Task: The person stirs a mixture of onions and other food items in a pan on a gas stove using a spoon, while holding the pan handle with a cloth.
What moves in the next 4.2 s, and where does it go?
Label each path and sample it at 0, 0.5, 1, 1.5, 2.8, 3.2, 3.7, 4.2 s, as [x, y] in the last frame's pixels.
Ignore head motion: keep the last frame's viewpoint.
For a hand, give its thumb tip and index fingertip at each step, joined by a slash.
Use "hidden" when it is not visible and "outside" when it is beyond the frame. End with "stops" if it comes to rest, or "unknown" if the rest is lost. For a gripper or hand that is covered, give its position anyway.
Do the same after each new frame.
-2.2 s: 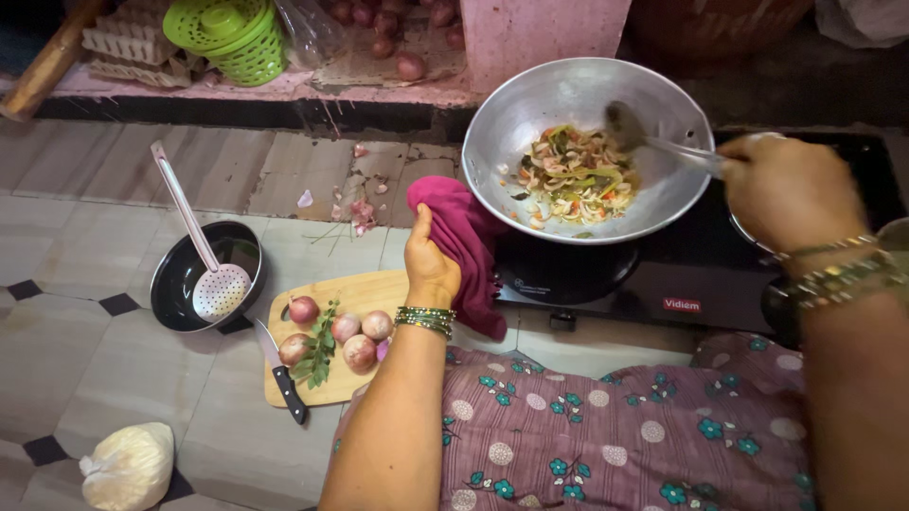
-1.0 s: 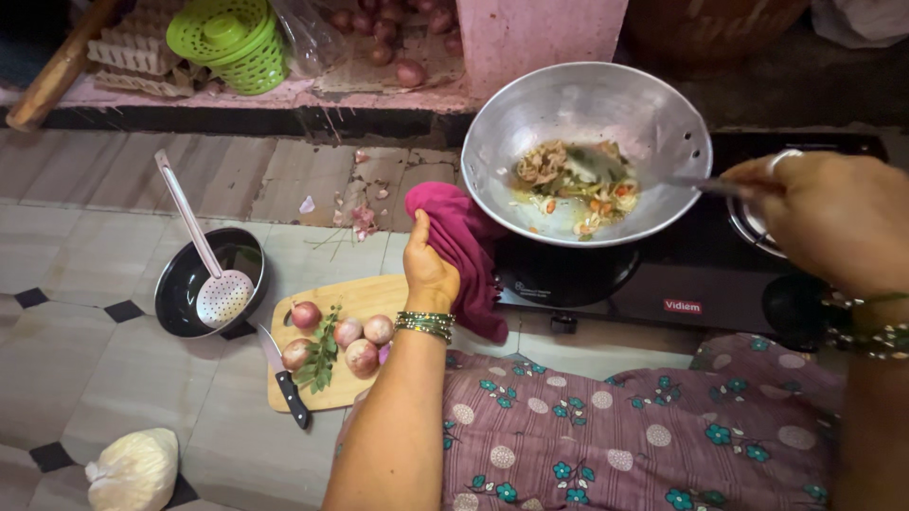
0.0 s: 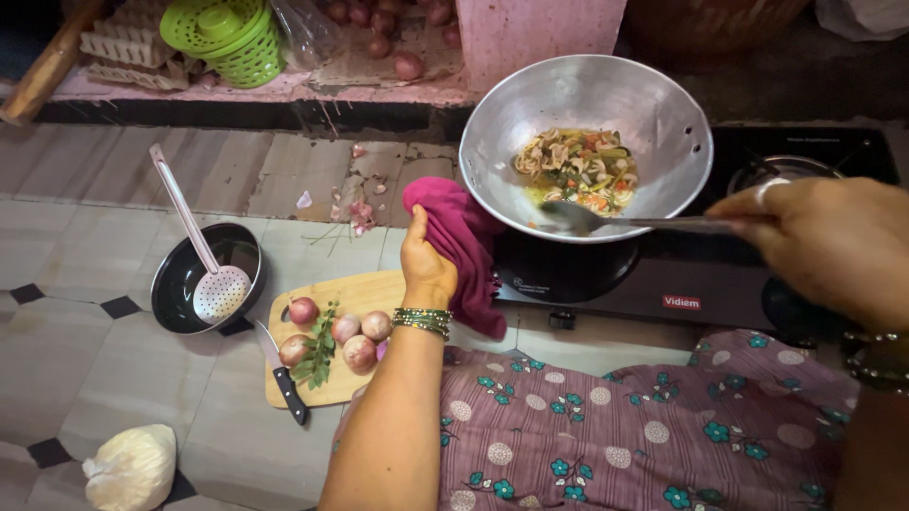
long steel cooking spoon: [653, 223] [645, 178] [629, 168] [664, 169] [666, 168] [659, 145] [628, 200] [660, 220]
right hand: [740, 229]/[731, 218] [688, 201]/[693, 191] [681, 193]/[666, 178] [719, 196]/[712, 185] [721, 185]/[714, 172] [708, 168]/[698, 155] [699, 216]/[692, 206] [760, 217]/[742, 211]

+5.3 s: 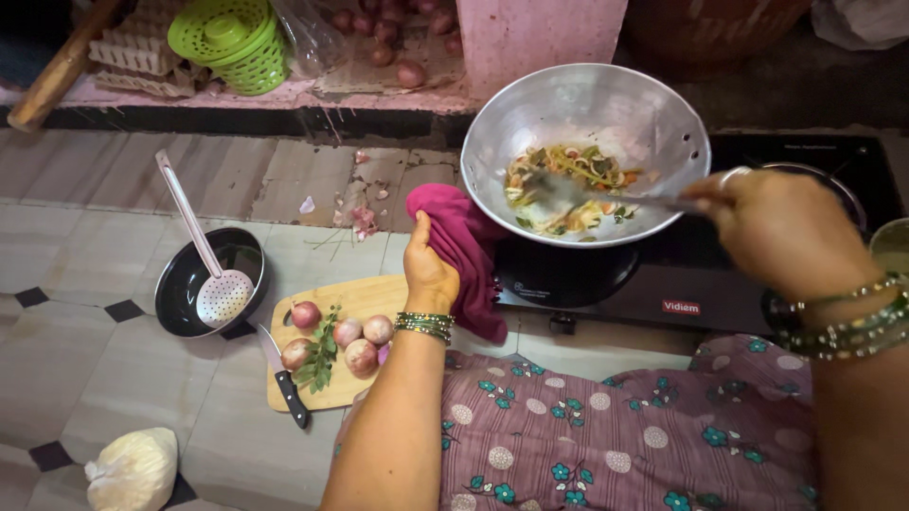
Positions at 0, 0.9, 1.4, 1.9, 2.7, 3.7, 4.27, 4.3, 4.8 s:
long steel cooking spoon: [632, 200] [616, 182] [640, 172] [672, 150] [657, 184] [712, 172] [706, 199] [702, 198] [700, 127]
left hand: [418, 211]/[435, 202] [420, 212]/[437, 202] [420, 212]/[435, 203] [416, 219]/[432, 208] [423, 229]/[439, 215] stops
right hand: [697, 205]/[694, 195] [672, 192]/[670, 181] [696, 188]/[696, 180] [741, 182]/[740, 176] [721, 214]/[713, 214] [803, 203]/[815, 172] [799, 184]/[799, 174] [800, 191]/[797, 182] [812, 109]/[792, 107]

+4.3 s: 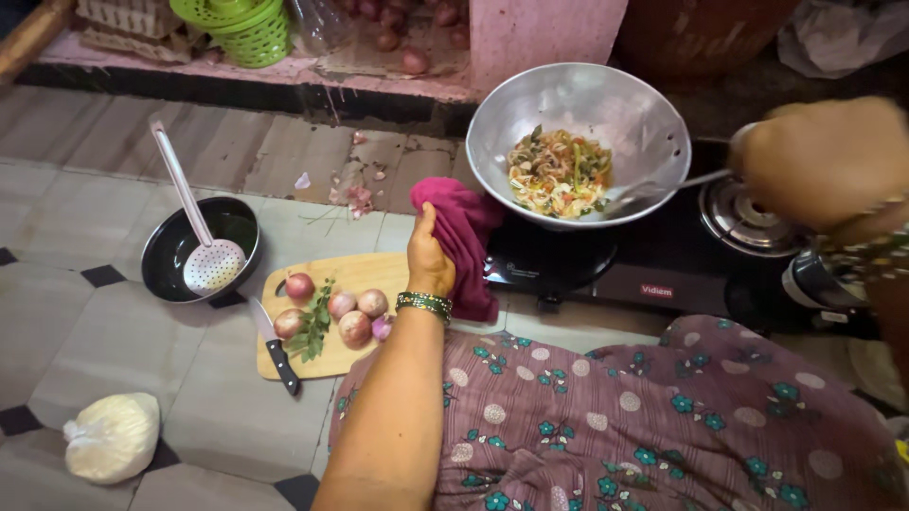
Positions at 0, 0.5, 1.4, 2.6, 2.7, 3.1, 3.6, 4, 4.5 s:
long steel cooking spoon: [685, 185] [682, 127] [681, 120] [631, 156] [615, 148] [616, 164] [593, 176] [584, 184] [597, 194]
right hand: [766, 179]/[764, 173] [777, 116]/[759, 115] [735, 171]/[740, 169] [665, 185]/[662, 186] [662, 171]/[658, 172] [661, 189]/[663, 192] [641, 191]/[641, 195] [639, 201]/[635, 200] [661, 212]/[641, 203]

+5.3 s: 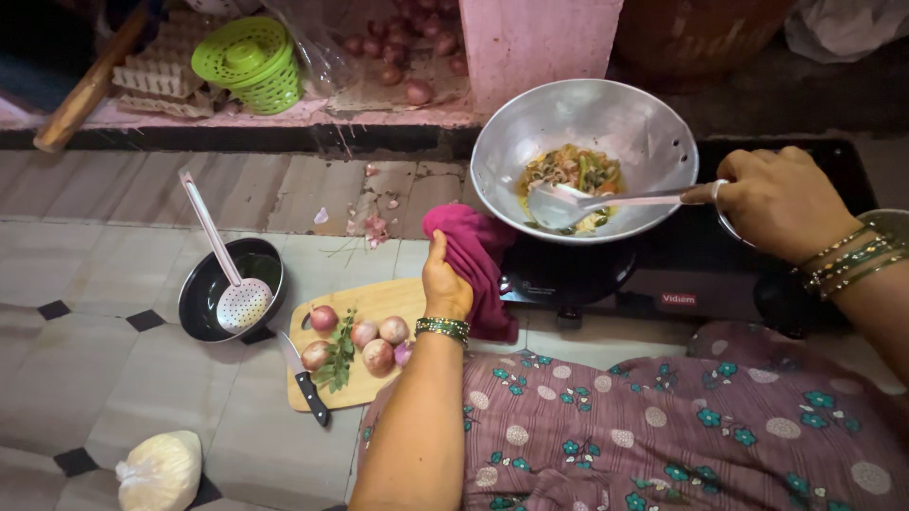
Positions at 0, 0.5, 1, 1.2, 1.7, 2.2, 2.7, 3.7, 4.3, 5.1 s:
long steel cooking spoon: [639, 200] [660, 205] [636, 215] [622, 218] [624, 208] [691, 213] [685, 182] [645, 166] [676, 167] [686, 179]
right hand: [721, 197]/[690, 196] [752, 199]/[732, 191] [736, 221]/[712, 209] [694, 229]/[678, 211] [701, 223]/[680, 210] [796, 213]/[751, 198] [786, 185]/[765, 166] [699, 183]/[693, 172] [726, 188]/[717, 177] [735, 201]/[728, 189]

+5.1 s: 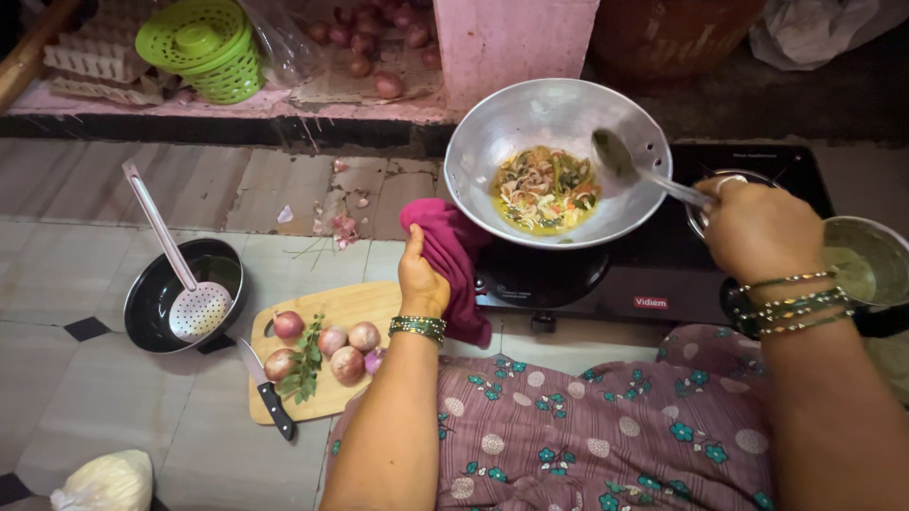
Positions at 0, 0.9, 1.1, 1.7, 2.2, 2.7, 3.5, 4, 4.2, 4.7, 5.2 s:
long steel cooking spoon: [662, 182] [635, 177] [631, 177] [616, 180] [607, 183] [607, 181] [599, 192] [605, 193] [605, 193] [601, 189] [605, 185]
right hand: [708, 205]/[701, 193] [688, 203]/[681, 191] [680, 205]/[680, 195] [666, 206]/[666, 198] [656, 209]/[658, 204] [659, 209]/[659, 200] [650, 213]/[653, 209] [659, 215]/[661, 211] stops

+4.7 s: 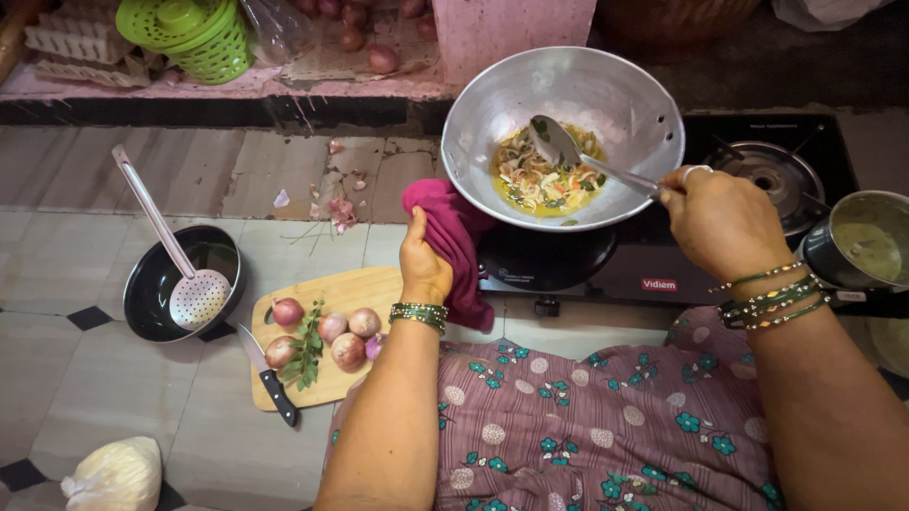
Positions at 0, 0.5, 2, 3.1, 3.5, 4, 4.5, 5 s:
long steel cooking spoon: [606, 169] [611, 165] [614, 164] [624, 157] [628, 155] stops
magenta cloth: [452, 244] [452, 244] [452, 245] [453, 247] [439, 250] [430, 254] [434, 266] [432, 274]
left hand: [415, 208]/[431, 195] [415, 207]/[431, 197] [415, 208]/[430, 195] [415, 209]/[432, 198] [381, 213]/[399, 201] [370, 219]/[386, 206] [368, 225]/[385, 213] [371, 230]/[389, 220]
right hand: [665, 193]/[670, 186] [669, 190]/[671, 183] [670, 189]/[672, 180] [680, 187]/[683, 178] [685, 187]/[685, 181] stops

